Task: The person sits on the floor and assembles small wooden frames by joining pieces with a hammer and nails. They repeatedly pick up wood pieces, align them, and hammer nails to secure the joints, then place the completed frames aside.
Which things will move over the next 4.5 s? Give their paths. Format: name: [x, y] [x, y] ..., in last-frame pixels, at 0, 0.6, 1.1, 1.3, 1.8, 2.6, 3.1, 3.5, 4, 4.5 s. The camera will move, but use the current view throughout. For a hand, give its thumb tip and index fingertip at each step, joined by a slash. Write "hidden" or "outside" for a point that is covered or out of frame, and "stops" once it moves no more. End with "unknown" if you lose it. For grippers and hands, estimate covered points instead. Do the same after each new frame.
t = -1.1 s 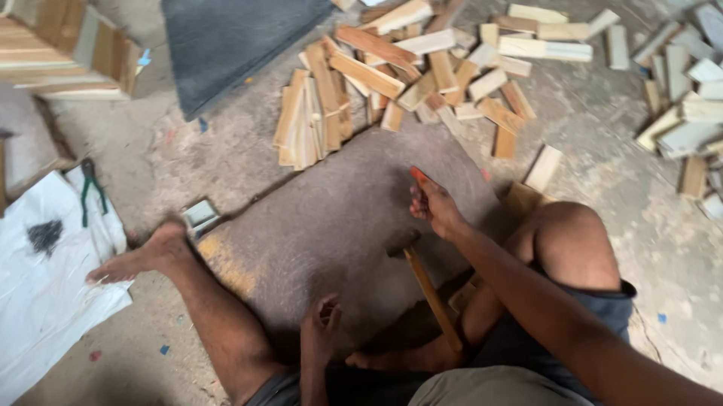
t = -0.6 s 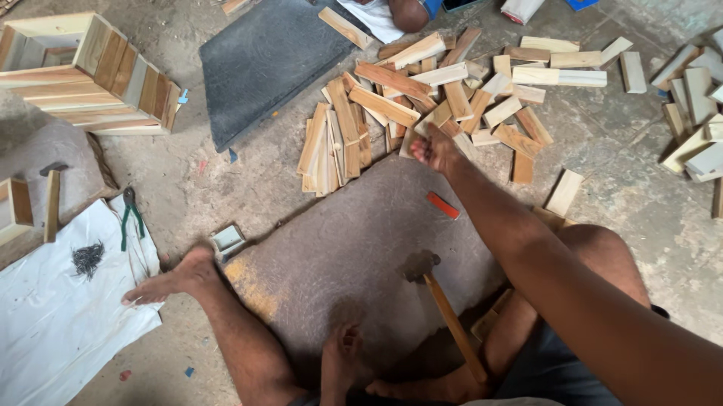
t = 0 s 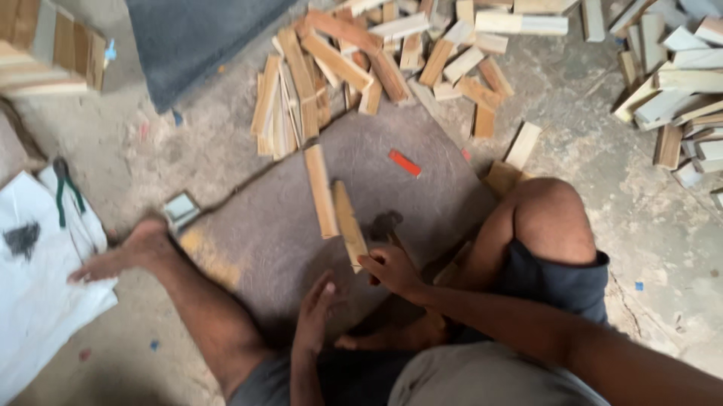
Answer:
long tan wooden slat: [321, 189] [311, 241] [318, 240] [300, 232] stops
long pale wooden slat with a knot: [349, 226] [337, 269] [306, 256] [298, 258] [278, 316] [259, 348] [298, 306] [327, 291] [336, 295] [317, 301]
short tan wooden slat: [479, 92] [479, 92] [505, 98] [509, 80] [425, 244] [246, 352] [342, 289] [385, 259] hidden hidden
hammer with wooden handle: [404, 254] [404, 254] [404, 254] [404, 254] [404, 254] [404, 254] [404, 254] [404, 254] [409, 272] [560, 291]
left hand: [333, 285]/[335, 273] [340, 287]/[329, 276] [306, 262]/[298, 260] [299, 265]/[304, 263] [241, 310]/[260, 282] [221, 323]/[235, 293] [350, 281]/[328, 257] [365, 281]/[347, 258] stops
right hand: [364, 256]/[376, 271] [450, 159]/[455, 152] [482, 112]/[502, 81] [484, 98]/[497, 83] [407, 225]/[408, 204] [335, 284]/[323, 273] [365, 281]/[353, 255] [361, 282]/[348, 255] [390, 266]/[400, 243] [460, 304]/[452, 281]

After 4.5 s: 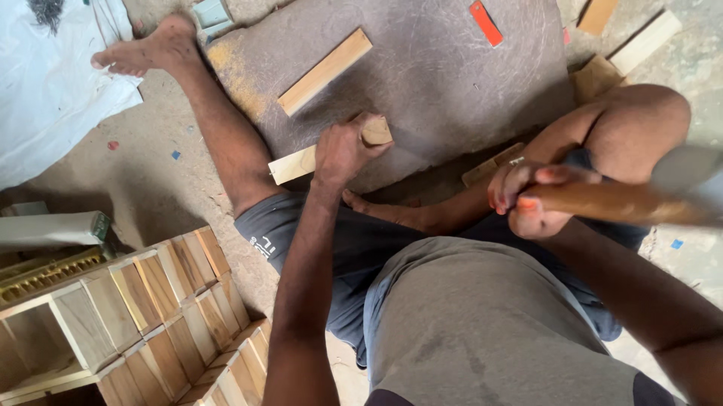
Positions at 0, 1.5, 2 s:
long pale wooden slat with a knot: [328, 151] [368, 166] [384, 156]
short tan wooden slat: hidden [325, 130] [336, 117]
hammer with wooden handle: [621, 203] [462, 169] [462, 169]
short pale wooden slat: [645, 43] [645, 43] outside
left hand: [388, 146]/[377, 117] [328, 145]/[315, 154] [356, 137]/[335, 116]
right hand: [489, 191]/[490, 163] outside [659, 9]/outside

